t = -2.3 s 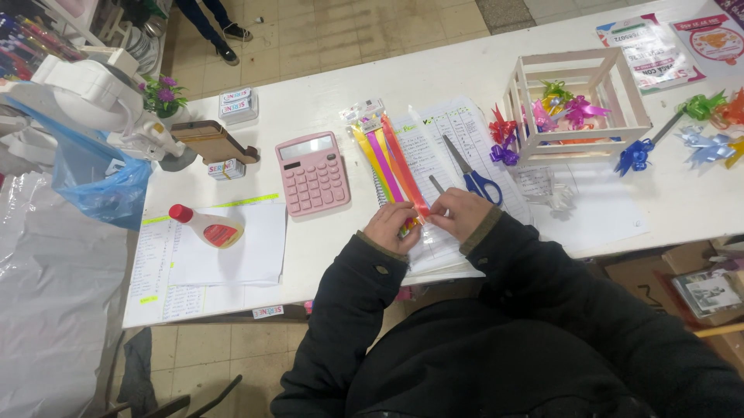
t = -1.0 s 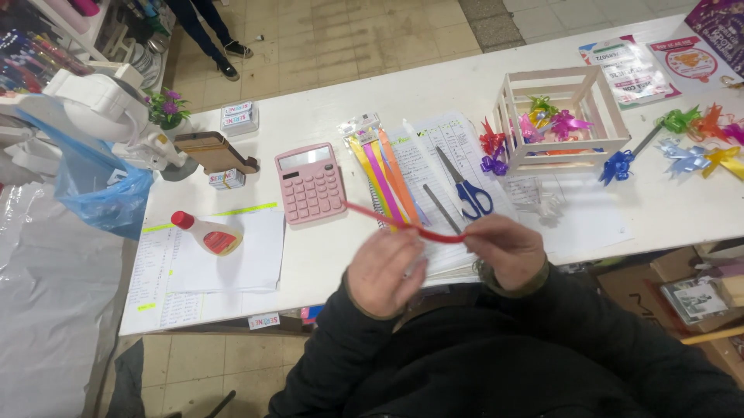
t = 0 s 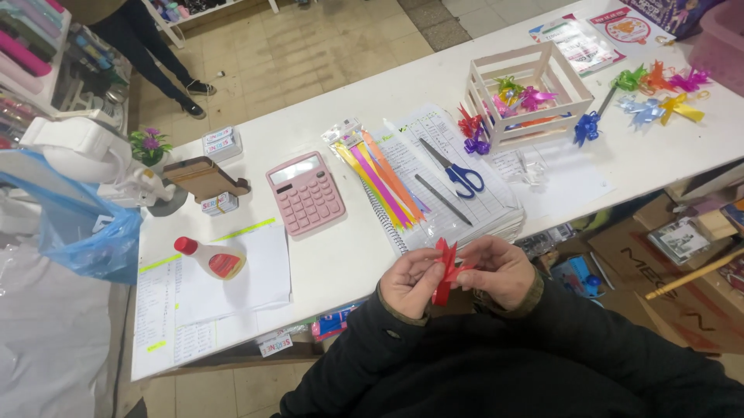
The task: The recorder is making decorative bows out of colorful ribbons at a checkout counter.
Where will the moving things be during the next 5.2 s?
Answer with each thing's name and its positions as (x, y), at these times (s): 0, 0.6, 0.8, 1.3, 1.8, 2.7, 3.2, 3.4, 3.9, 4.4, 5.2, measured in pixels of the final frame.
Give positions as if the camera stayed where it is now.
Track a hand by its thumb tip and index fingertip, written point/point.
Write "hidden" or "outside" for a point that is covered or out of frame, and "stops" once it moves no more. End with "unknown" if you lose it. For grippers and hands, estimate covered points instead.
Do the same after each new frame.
red pull-bow ribbon: (445, 272) (474, 270) (494, 281) (580, 333) (556, 371) outside outside outside outside outside outside
left hand: (436, 270)/(439, 256) (483, 288)/(482, 271) (506, 293)/(504, 281) (567, 333)/(561, 319) (555, 386)/(552, 374) outside outside outside outside outside outside
right hand: (467, 277)/(465, 256) (505, 284)/(503, 272) (527, 293)/(523, 285) (582, 322)/(572, 309) (572, 374)/(562, 368) outside outside outside outside outside outside

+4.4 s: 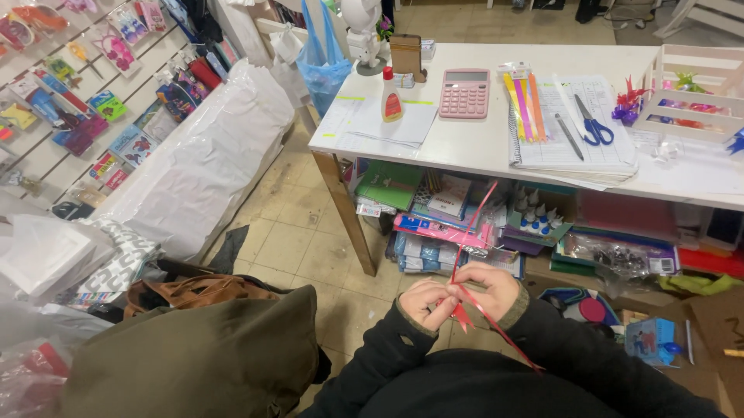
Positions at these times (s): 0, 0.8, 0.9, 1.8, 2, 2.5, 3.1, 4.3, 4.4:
red pull-bow ribbon: (459, 309) (450, 316) (447, 316) (470, 306) (479, 315) (466, 327) (507, 326) outside (733, 398)
left hand: (452, 300)/(455, 295) (444, 306)/(445, 304) (442, 303)/(444, 301) (458, 299)/(464, 290) (466, 314)/(473, 306) (467, 307)/(474, 310) (515, 313)/(520, 317) outside outside
right hand: (454, 291)/(454, 285) (464, 290)/(460, 286) (465, 289)/(461, 284) (474, 280)/(468, 276) (469, 290)/(470, 288) (485, 305)/(482, 295) (539, 330)/(538, 324) outside outside

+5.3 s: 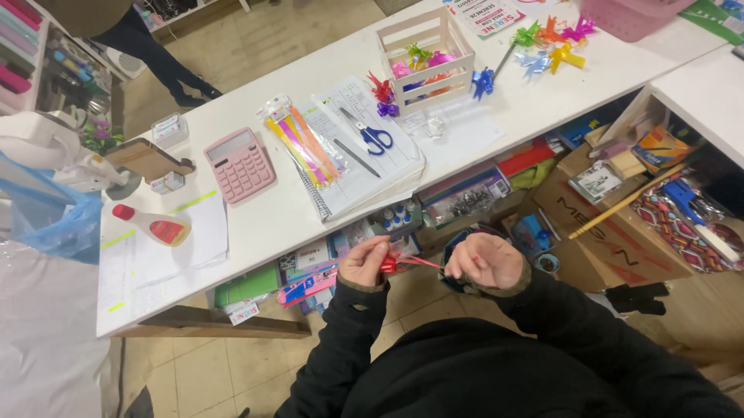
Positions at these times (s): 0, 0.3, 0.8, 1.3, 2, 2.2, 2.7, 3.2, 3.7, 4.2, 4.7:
red pull-bow ribbon: (392, 262) (357, 245) (331, 222) (336, 203) (354, 213) (368, 210) (384, 215) (380, 213) (369, 213) (367, 203) (368, 202)
blue-handled scissors: (367, 132) (367, 132) (367, 132) (361, 125) (366, 154) (383, 171) (393, 174) (389, 165) (393, 165) (387, 185) (400, 203)
left hand: (381, 248)/(386, 238) (347, 236)/(349, 226) (301, 218)/(301, 209) (313, 211)/(314, 203) (348, 198)/(352, 192) (365, 196)/(369, 192) (384, 206)/(386, 200) (369, 208)/(380, 192) (369, 207)/(372, 204) (372, 204)/(369, 197) (372, 201)/(369, 197)
right hand: (481, 248)/(482, 267) (440, 241)/(449, 261) (397, 235)/(409, 247) (359, 126)/(367, 123) (367, 154)/(365, 159) (379, 175)/(370, 178) (382, 186)/(386, 186) (380, 173)/(390, 175) (385, 172)/(388, 178) (385, 190)/(390, 201) (382, 187)/(394, 213)

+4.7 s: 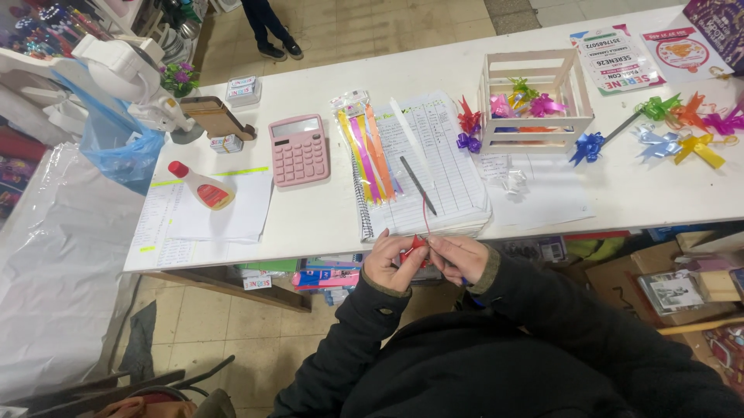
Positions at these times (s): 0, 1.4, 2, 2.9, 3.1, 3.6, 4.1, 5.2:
red pull-bow ribbon: (416, 248) (403, 241) (354, 228) (379, 253) (392, 266) (404, 283) (389, 288) (399, 269)
blue-handled scissors: (451, 262) (424, 237) (423, 252) (421, 274) (428, 267) (412, 269) (394, 292) (438, 281)
left hand: (421, 252)/(420, 245) (409, 246)/(407, 240) (343, 222)/(346, 216) (366, 243)/(370, 236) (379, 254)/(382, 244) (380, 266)/(387, 260) (383, 294)/(383, 286) (396, 259)/(395, 255)
right hand: (437, 236)/(441, 267) (417, 238)/(418, 248) (483, 259)/(495, 287) (421, 248)/(430, 285) (421, 242)/(422, 273) (416, 263)/(424, 274) (409, 285)/(417, 292) (447, 285)/(462, 300)

